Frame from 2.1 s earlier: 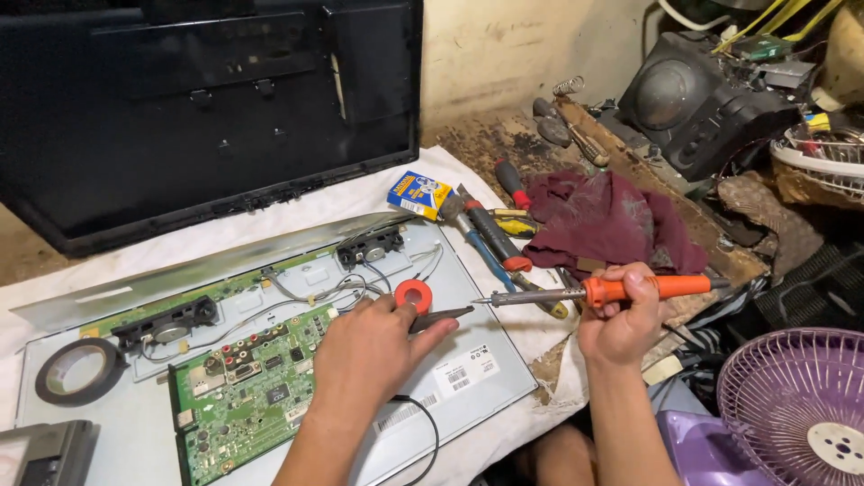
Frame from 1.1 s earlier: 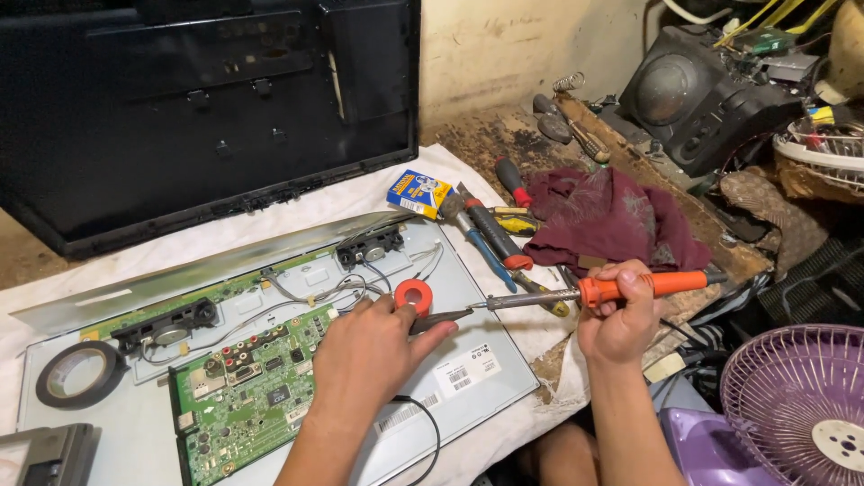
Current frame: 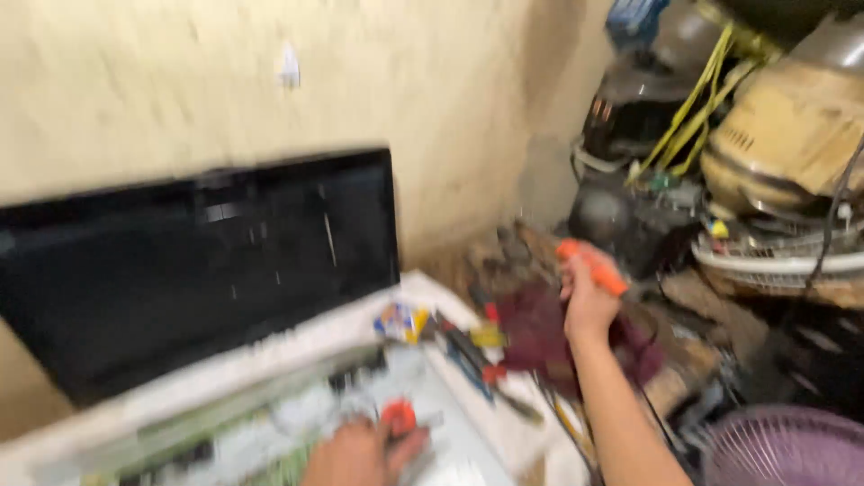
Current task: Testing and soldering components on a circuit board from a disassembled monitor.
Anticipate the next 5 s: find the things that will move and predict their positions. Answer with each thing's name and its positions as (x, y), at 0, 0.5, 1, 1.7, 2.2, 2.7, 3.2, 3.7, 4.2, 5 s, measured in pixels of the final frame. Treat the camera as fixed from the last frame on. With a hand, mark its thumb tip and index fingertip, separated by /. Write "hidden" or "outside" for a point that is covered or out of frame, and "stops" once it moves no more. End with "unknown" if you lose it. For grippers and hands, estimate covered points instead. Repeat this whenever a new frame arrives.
orange soldering iron: (572, 252) (560, 384) (551, 384) (538, 380) (464, 343) (480, 342) (555, 225) (495, 285) (483, 352) (473, 357)
dark long-nose pliers: (402, 435) (407, 438) (402, 434) (392, 433) (329, 419) (336, 420) (341, 418) (351, 414) (332, 419) (339, 414)
left hand: (423, 437)/(398, 428) (430, 445)/(391, 437) (424, 442)/(391, 432) (413, 439)/(379, 441) (351, 420)/(315, 437) (359, 418)/(324, 437) (362, 413)/(328, 447) (370, 412)/(336, 425) (348, 399)/(341, 440) (351, 397)/(336, 440)
right hand: (575, 257)/(580, 250) (575, 371)/(568, 379) (564, 367)/(560, 378) (547, 363)/(541, 365) (469, 328)/(463, 332) (487, 329)/(482, 332) (553, 226)/(554, 217) (513, 275)/(500, 276) (503, 334)/(488, 336) (492, 341)/(481, 348)

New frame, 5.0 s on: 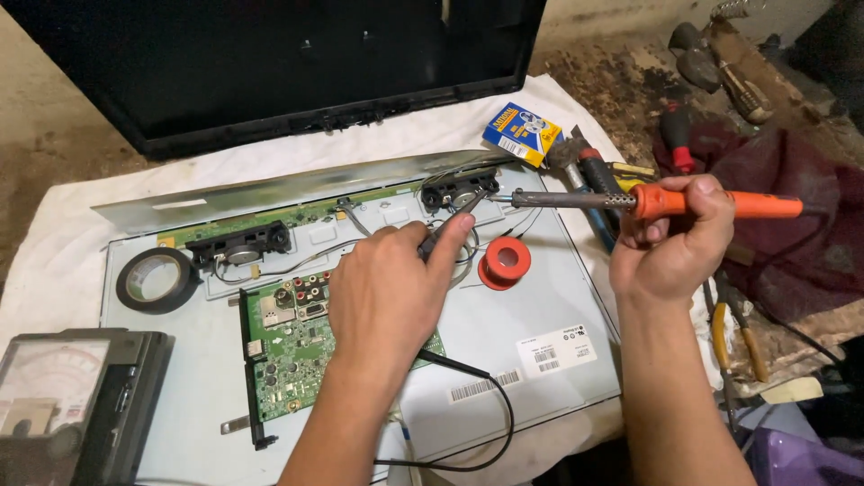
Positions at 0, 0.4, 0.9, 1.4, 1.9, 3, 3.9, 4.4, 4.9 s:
orange soldering iron: (653, 203) (650, 203) outside (709, 223) (671, 239) (662, 238) outside outside (799, 11)
left hand: (465, 218)/(429, 263) (467, 220)/(428, 268) (472, 227)/(416, 241) (469, 235)/(410, 234) (471, 236)/(415, 244) (469, 234)/(414, 245) (476, 242)/(419, 249) (477, 245)/(425, 264) (446, 233)/(421, 262)
right hand: (701, 186)/(674, 193) (700, 186)/(669, 193) outside (780, 225)/(736, 220) (741, 241)/(706, 234) (732, 239)/(701, 239) outside outside (796, 5)/(779, 17)

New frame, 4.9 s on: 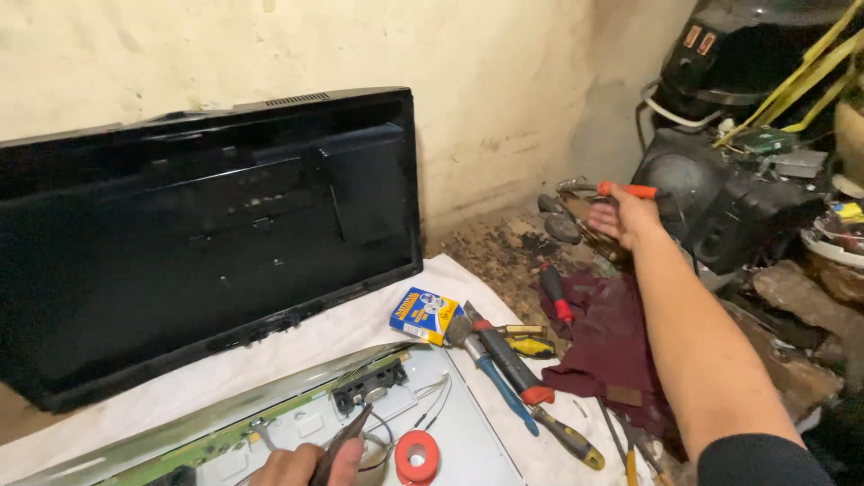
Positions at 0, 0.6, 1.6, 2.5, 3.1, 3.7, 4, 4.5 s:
dark long-nose pliers: (337, 447) outside outside outside outside outside outside outside
left hand: (351, 447)/(329, 484) outside outside outside outside outside outside outside
right hand: (605, 186)/(599, 192) outside outside outside outside outside outside outside

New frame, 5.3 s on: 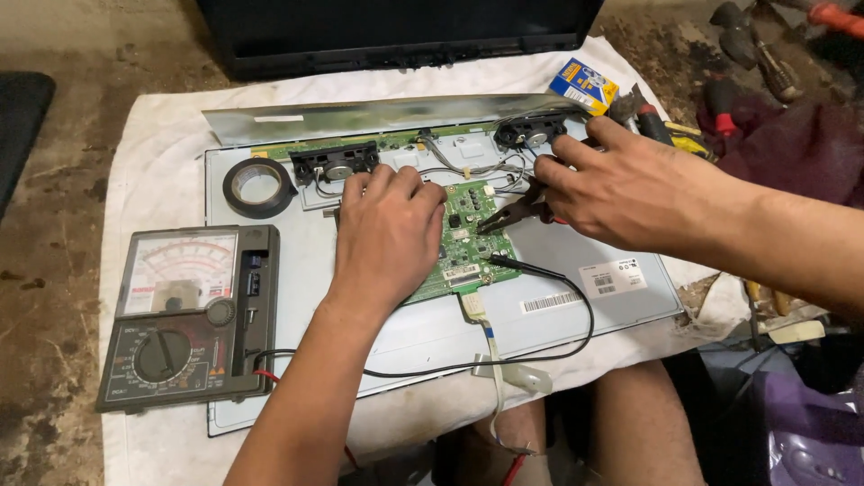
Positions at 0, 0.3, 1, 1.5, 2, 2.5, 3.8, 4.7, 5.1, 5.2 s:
orange soldering iron: (823, 15) (823, 15) (823, 15) (823, 15) outside outside (576, 295) (574, 287) stops
dark long-nose pliers: (524, 208) (522, 207) (596, 167) (649, 149) stops
left hand: (439, 205)/(437, 202) (440, 205)/(436, 202) (440, 208)/(442, 202) (445, 193)/(445, 189) (449, 167)/(451, 166) (476, 223)/(474, 222) (476, 214)/(470, 215) stops
right hand: (565, 208)/(570, 198) (554, 210)/(564, 195) (630, 193)/(667, 180) (753, 65)/(746, 82) outside (843, 195)/(809, 200) (599, 334)/(590, 300) (589, 330)/(583, 291) stops

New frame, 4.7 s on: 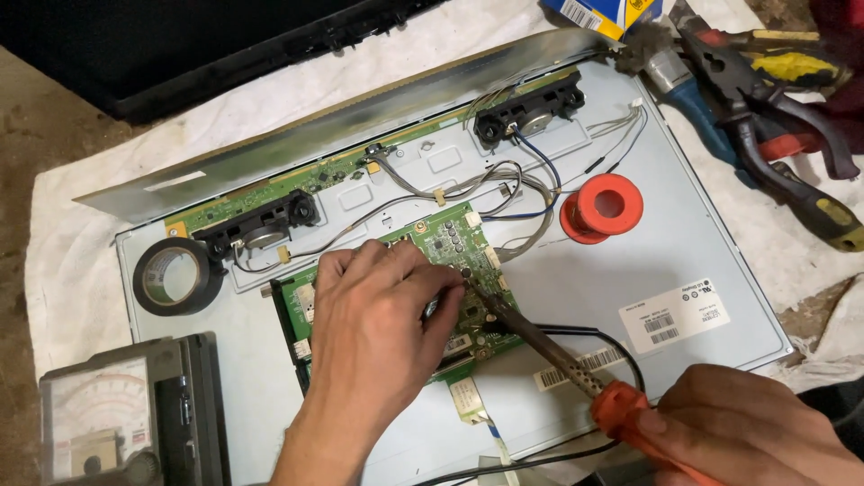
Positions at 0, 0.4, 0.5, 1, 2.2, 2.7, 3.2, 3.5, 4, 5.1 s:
orange soldering iron: (618, 408) (615, 408) (615, 408) (621, 411) (678, 400) (676, 340) (672, 264) (597, 148) (692, 241) hidden
red solder spool: (602, 208) (602, 208) (602, 208) (602, 208) (602, 208) (602, 208) (602, 208) (604, 218) (610, 345) (510, 430)
left hand: (461, 282)/(454, 280) (461, 282)/(453, 285) (462, 282)/(454, 284) (461, 283)/(453, 284) (427, 278)/(427, 278) (350, 239)/(348, 207) (320, 260)/(311, 207) (317, 275)/(316, 205) (522, 357)/(534, 258) outside/(525, 436)
right hand: (649, 472)/(635, 406) (643, 470)/(631, 405) (647, 474)/(634, 404) (639, 473)/(627, 402) (681, 436)/(706, 423) unknown

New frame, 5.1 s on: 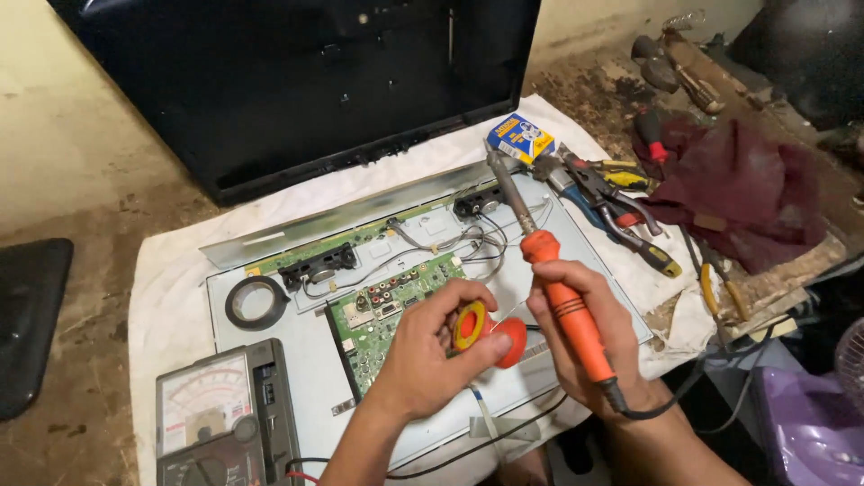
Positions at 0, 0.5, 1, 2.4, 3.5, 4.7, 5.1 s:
orange soldering iron: (541, 251) (546, 278) (521, 322) (520, 335) (577, 329) (651, 298) (609, 267)
red solder spool: (486, 333) (408, 311) (411, 312) hidden hidden hidden (389, 331)
left hand: (503, 339)/(492, 316) (434, 302)/(402, 301) (413, 305)/(408, 308) (408, 304)/(417, 308) (439, 312)/(427, 273) (457, 344)/(436, 306) (524, 337)/(465, 313)
right hand: (535, 301)/(540, 272) (565, 294)/(566, 262) (546, 339)/(534, 312) (541, 356)/(535, 324) (604, 344)/(593, 326) (623, 337)/(636, 314) (633, 285)/(634, 263)

